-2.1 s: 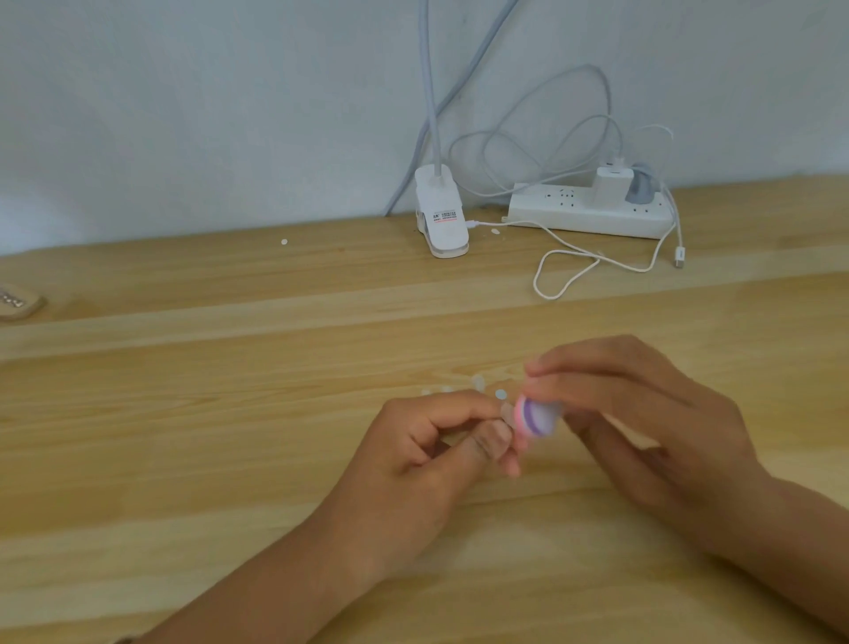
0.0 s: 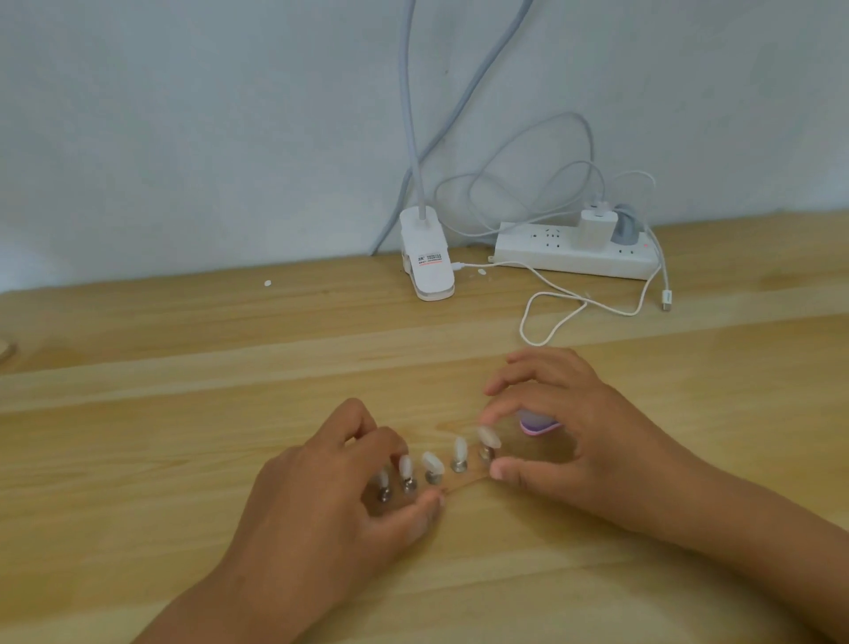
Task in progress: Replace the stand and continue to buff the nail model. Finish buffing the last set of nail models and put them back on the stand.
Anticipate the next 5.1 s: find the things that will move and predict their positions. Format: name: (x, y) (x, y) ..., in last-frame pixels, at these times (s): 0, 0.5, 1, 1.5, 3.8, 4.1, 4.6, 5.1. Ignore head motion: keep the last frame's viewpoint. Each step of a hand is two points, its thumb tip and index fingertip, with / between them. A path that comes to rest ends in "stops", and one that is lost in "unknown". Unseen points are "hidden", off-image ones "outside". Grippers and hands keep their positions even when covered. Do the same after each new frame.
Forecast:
pink and purple nail buffer with worn pale top: (539, 421) (539, 421) hidden hidden hidden (522, 345) (524, 381) (498, 450)
wooden nail stand with frosted tips: (435, 483) (553, 364) outside outside hidden hidden hidden hidden
wooden nail stand with clear tips: (4, 351) hidden hidden hidden hidden (340, 467) (476, 475) (474, 504)
frosted nail tip on metal holder: (488, 442) (612, 350) hidden hidden hidden hidden hidden hidden
small clear nail tip on metal holder: hidden hidden hidden hidden hidden (265, 484) (411, 465) (428, 487)
clear nail tip on metal holder: hidden hidden hidden hidden hidden (289, 474) (439, 474) (445, 490)
right hand: (490, 476)/(479, 435) (599, 393)/(620, 368) outside outside unknown

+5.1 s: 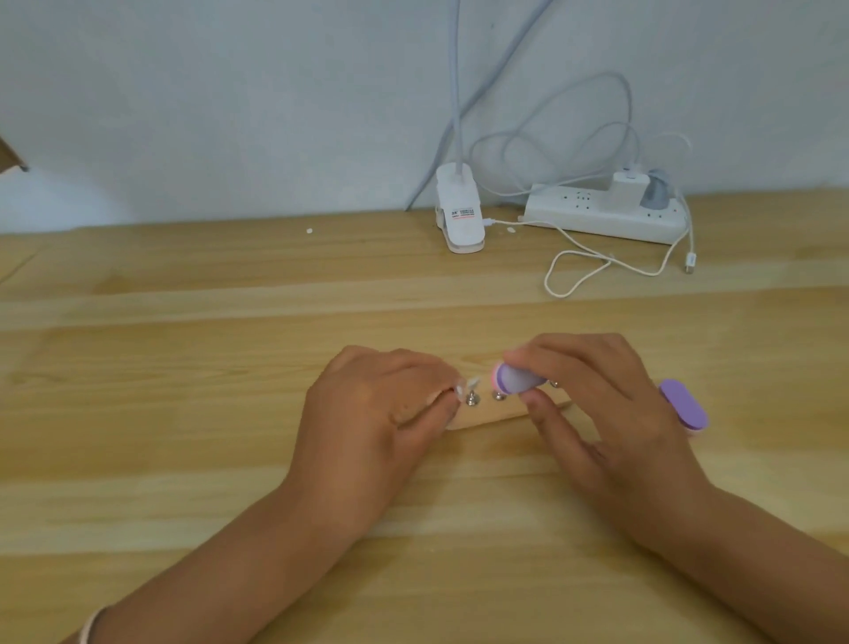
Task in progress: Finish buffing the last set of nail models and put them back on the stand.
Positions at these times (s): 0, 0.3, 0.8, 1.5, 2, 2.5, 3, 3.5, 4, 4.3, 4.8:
pink and purple nail buffer with worn pale top: (517, 378) (498, 406) (500, 413) (487, 434) (490, 425) (499, 418) (474, 454) (637, 310) (525, 303) (479, 320) (498, 339)
small clear nail tip on metal holder: (458, 393) hidden hidden hidden hidden hidden hidden (471, 406) (439, 382) (459, 396) (453, 394)
left hand: (456, 391)/(463, 388) (495, 405)/(504, 418) (499, 418)/(508, 418) (498, 428)/(501, 451) (488, 423)/(506, 425) (494, 427)/(508, 428) (487, 434)/(491, 452) (476, 419)/(485, 412) (455, 392)/(454, 371) (466, 407)/(474, 390) (461, 409)/(458, 399)
right hand: (537, 381)/(516, 351) (531, 396)/(500, 367) (531, 399)/(498, 380) (524, 413)/(491, 390) (526, 404)/(490, 384) (529, 405)/(501, 377) (514, 417)/(471, 401) (623, 322)/(634, 291) (489, 332)/(486, 338) (456, 340)/(465, 341) (456, 388)/(457, 386)

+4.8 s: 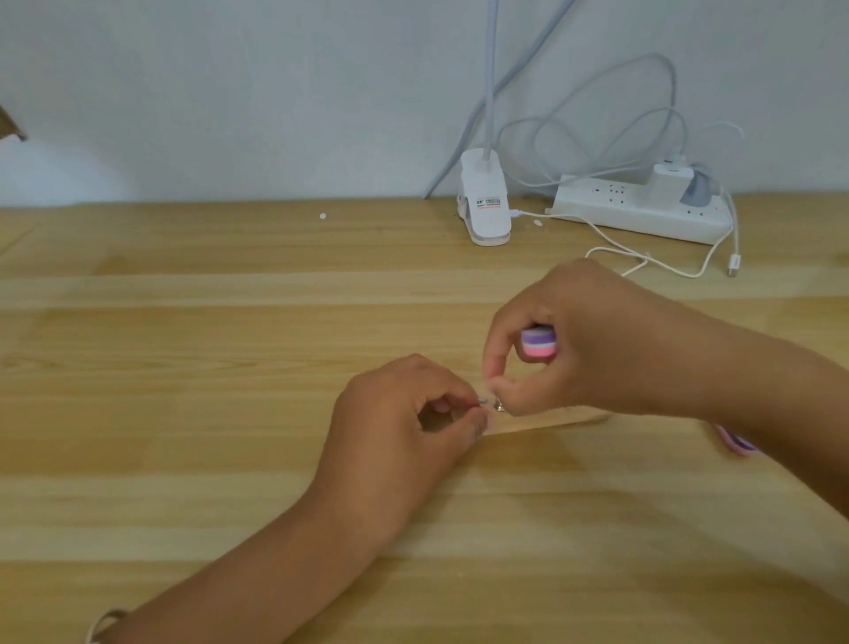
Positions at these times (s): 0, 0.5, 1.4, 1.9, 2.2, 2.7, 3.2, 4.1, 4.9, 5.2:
pink and purple nail buffer with worn pale top: (539, 343) (524, 368) (547, 337) (553, 381) (575, 388) (634, 400) (596, 421) (537, 448) (547, 443) (543, 466)
clear nail tip on metal holder: (499, 401) (499, 401) (499, 401) (502, 394) (508, 398) (522, 405) (541, 448) hidden hidden hidden
left hand: (490, 418)/(488, 407) (488, 407)/(476, 409) (479, 415)/(483, 404) (478, 413)/(476, 400) (480, 415)/(480, 397) (527, 410)/(534, 396) (547, 460)/(568, 461) (548, 469)/(560, 470) (558, 465)/(568, 457) (553, 469)/(572, 460)
right hand: (489, 396)/(491, 394) (467, 398)/(463, 397) (478, 388)/(485, 375) (486, 402)/(492, 396) (497, 413)/(506, 406) (547, 445)/(510, 340) (593, 438)/(575, 405) (566, 443)/(530, 419) (576, 437)/(545, 411) (575, 444)/(548, 418)

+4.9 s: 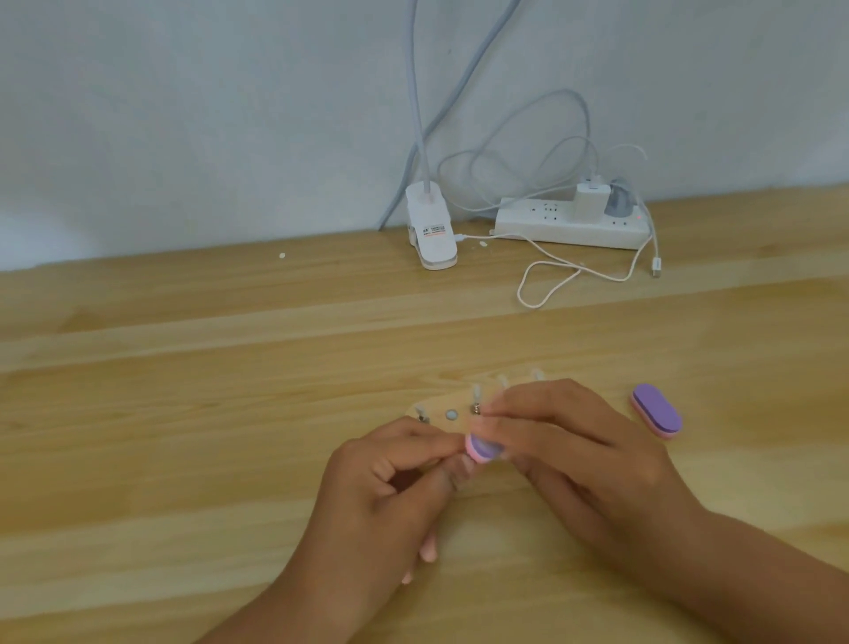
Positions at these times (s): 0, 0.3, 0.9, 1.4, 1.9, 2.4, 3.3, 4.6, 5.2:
pink and purple nail buffer with worn pale top: (484, 446) (479, 468) (491, 444) (505, 419) (484, 449) (501, 421) (483, 444) (472, 481) (492, 442)
left hand: (483, 464)/(495, 456) (481, 468)/(499, 458) (473, 460)/(487, 452) (474, 451)/(488, 449) (465, 452)/(489, 450) (475, 464)/(479, 465) (478, 461)/(491, 457) (476, 450)/(499, 461) (482, 457)/(501, 455)
right hand: (511, 438)/(478, 417) (508, 444)/(479, 423) (517, 438)/(486, 418) (528, 413)/(504, 392) (507, 436)/(481, 413) (523, 417)/(499, 394) (510, 429)/(484, 413) (506, 444)/(471, 434) (526, 424)/(486, 406)

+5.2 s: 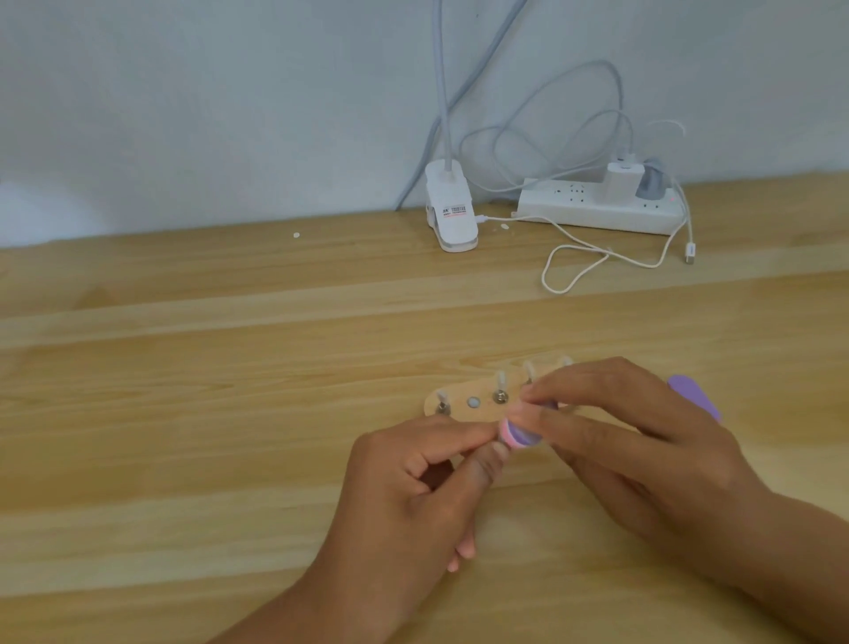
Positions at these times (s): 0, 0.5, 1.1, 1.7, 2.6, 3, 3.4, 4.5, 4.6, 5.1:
pink and purple nail buffer with worn pale top: (521, 432) (524, 436) (507, 474) (511, 472) (514, 452) (497, 492) (521, 439) (517, 467) (531, 429) (526, 449)
left hand: (514, 447)/(535, 445) (517, 453)/(540, 451) (507, 457)/(537, 455) (512, 458)/(537, 459) (521, 458)/(536, 449) (512, 472)/(538, 469) (515, 456)/(533, 441) (516, 454)/(538, 485) (507, 454)/(526, 498) (497, 454)/(502, 509)
right hand: (557, 413)/(517, 393) (552, 417)/(517, 402) (538, 441)/(504, 429) (540, 442)/(498, 426) (541, 425)/(494, 414) (527, 506)/(474, 497) (553, 429)/(512, 410) (550, 436)/(517, 425) (556, 420)/(520, 408) (559, 425)/(518, 411)

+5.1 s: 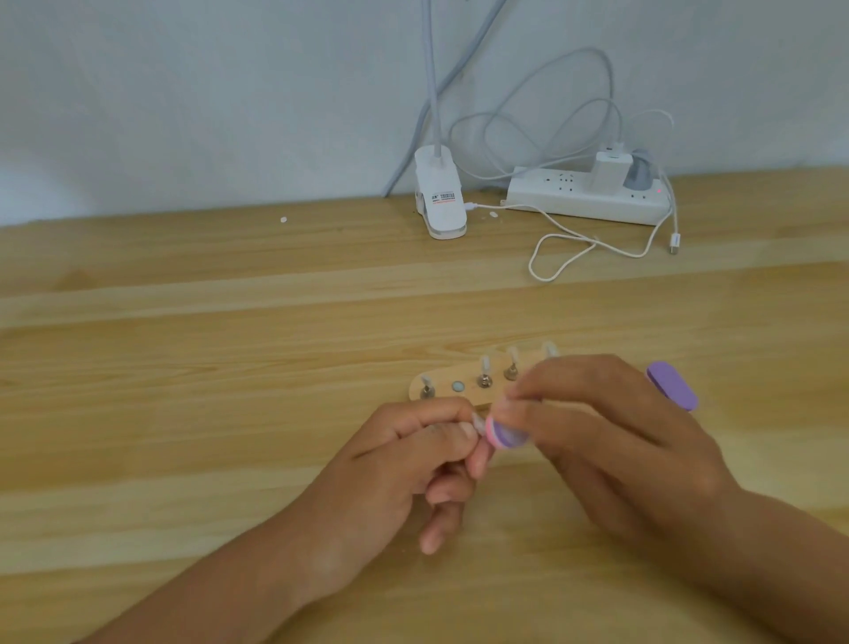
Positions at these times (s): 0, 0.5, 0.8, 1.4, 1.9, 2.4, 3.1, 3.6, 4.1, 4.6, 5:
pink and purple nail buffer with worn pale top: (505, 430) (497, 435) (500, 428) (488, 468) (479, 487) (497, 458) (481, 476) (478, 467) (470, 477) (469, 482) (485, 452)
clear nail tip on metal holder: (478, 424) (471, 419) (473, 426) (476, 419) (471, 441) (473, 436) (477, 429) stops
left hand: (477, 434)/(480, 487) (476, 430)/(474, 480) (479, 429)/(471, 488) (481, 431)/(477, 483) (486, 443)/(491, 490) (497, 445)/(481, 491) (477, 431)/(472, 485) (478, 436)/(466, 492) (479, 443)/(478, 485) stops
right hand: (538, 407)/(498, 393) (523, 416)/(491, 401) (526, 404)/(487, 399) (519, 430)/(483, 413) (508, 451)/(472, 430) (527, 430)/(490, 410) (519, 437)/(483, 422) (511, 444)/(483, 430) (503, 459)/(471, 437) (509, 465)/(468, 443) (519, 444)/(473, 426)

